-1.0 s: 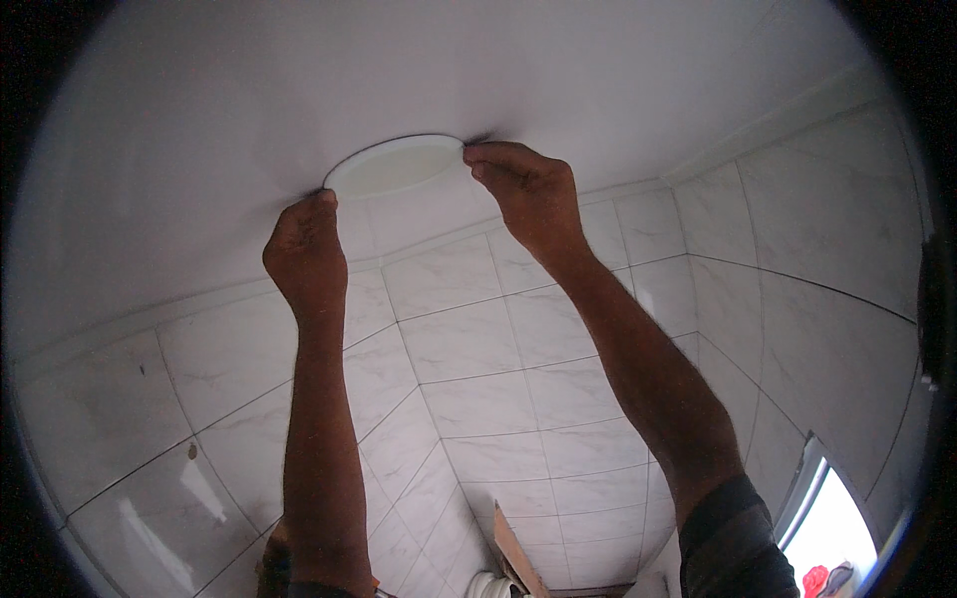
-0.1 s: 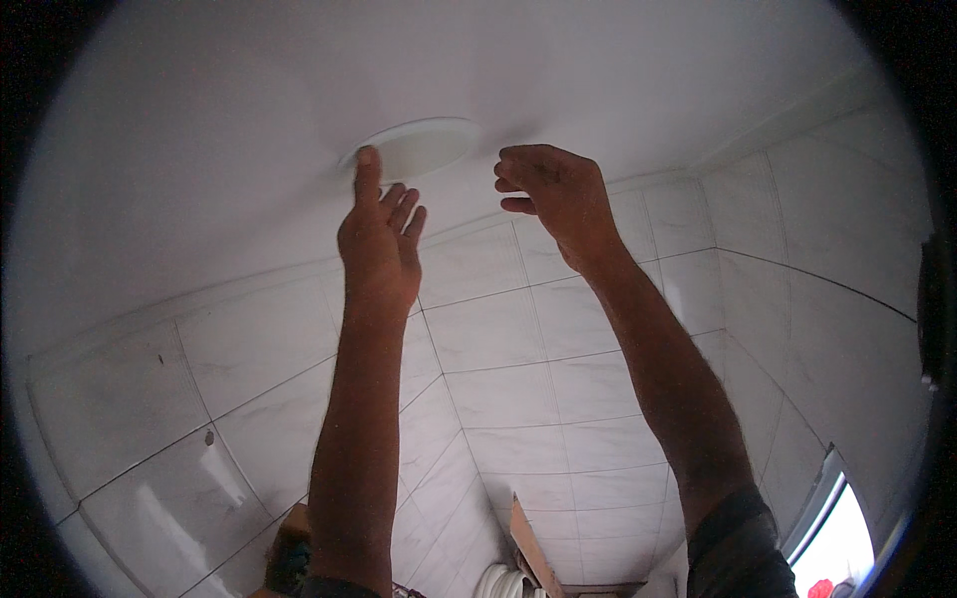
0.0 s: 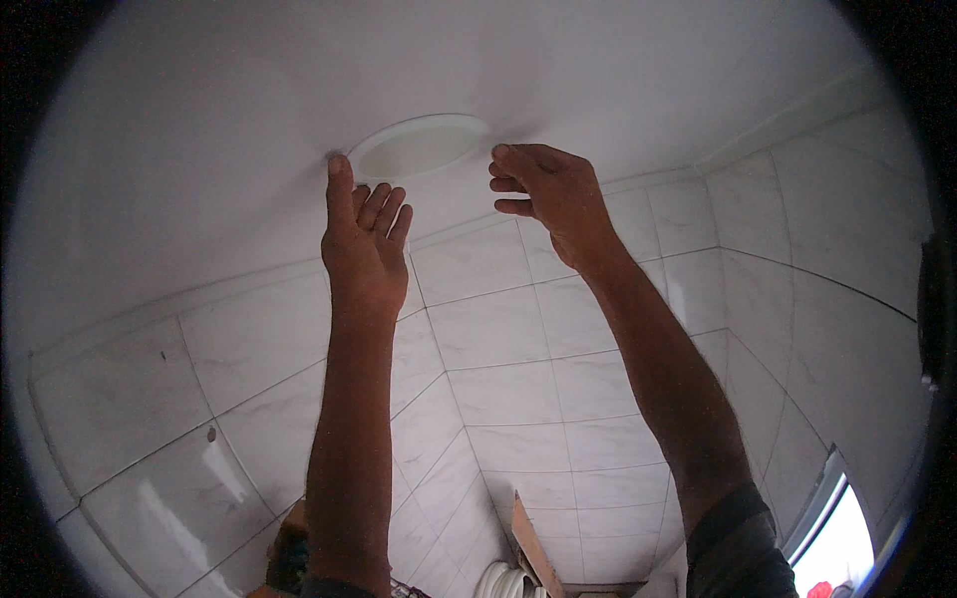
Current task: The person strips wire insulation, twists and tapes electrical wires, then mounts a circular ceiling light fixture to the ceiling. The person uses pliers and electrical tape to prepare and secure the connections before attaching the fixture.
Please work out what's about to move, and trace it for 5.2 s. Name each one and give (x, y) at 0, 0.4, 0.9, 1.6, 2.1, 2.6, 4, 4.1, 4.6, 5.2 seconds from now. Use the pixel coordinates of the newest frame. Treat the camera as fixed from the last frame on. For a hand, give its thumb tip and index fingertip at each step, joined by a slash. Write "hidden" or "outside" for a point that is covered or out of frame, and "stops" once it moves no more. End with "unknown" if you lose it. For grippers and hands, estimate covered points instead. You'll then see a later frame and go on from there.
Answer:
round white light fixture: (417, 147) (414, 147) (424, 139) (420, 140) (429, 129) (429, 129) hidden hidden hidden hidden
open orange cardboard box with tools: (287, 550) (287, 550) (287, 550) (287, 550) (287, 550) (287, 550) (297, 564) (297, 564) (253, 580) outside
left hand: (345, 165)/(363, 195) (344, 159)/(359, 190) (344, 164)/(356, 183) (336, 166)/(350, 183) (528, 512)/(526, 500) outside (262, 565)/(262, 577) (260, 567)/(260, 577) (215, 584)/(220, 591) outside
right hand: (497, 150)/(497, 159) (452, 129)/(474, 157) (493, 128)/(493, 131) (491, 141)/(488, 136) (634, 420)/(627, 419) outside outside outside (425, 566)/(424, 569) outside

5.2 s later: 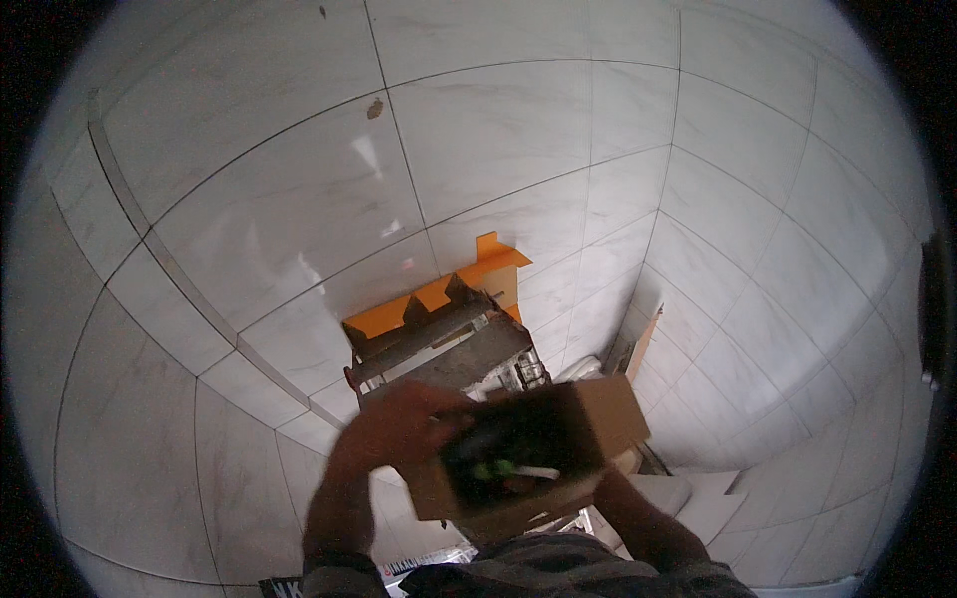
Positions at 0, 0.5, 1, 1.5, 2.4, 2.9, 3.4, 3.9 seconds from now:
open orange cardboard box with tools: (520, 453) (620, 516) (674, 489) (713, 472) (708, 475) (695, 466) (681, 494) (679, 511)
left hand: (463, 425)/(468, 412) (571, 453)/(571, 450) (515, 486)/(497, 470) (497, 490)/(480, 484) (483, 493)/(473, 486) (478, 493)/(469, 480) (487, 474)/(475, 467) (489, 469)/(474, 460)
right hand: (561, 412)/(533, 410) (657, 487)/(635, 478) (694, 483)/(674, 469) (720, 479)/(702, 465) (720, 486)/(704, 473) (706, 478)/(692, 463) (690, 502)/(677, 487) (687, 522)/(675, 508)

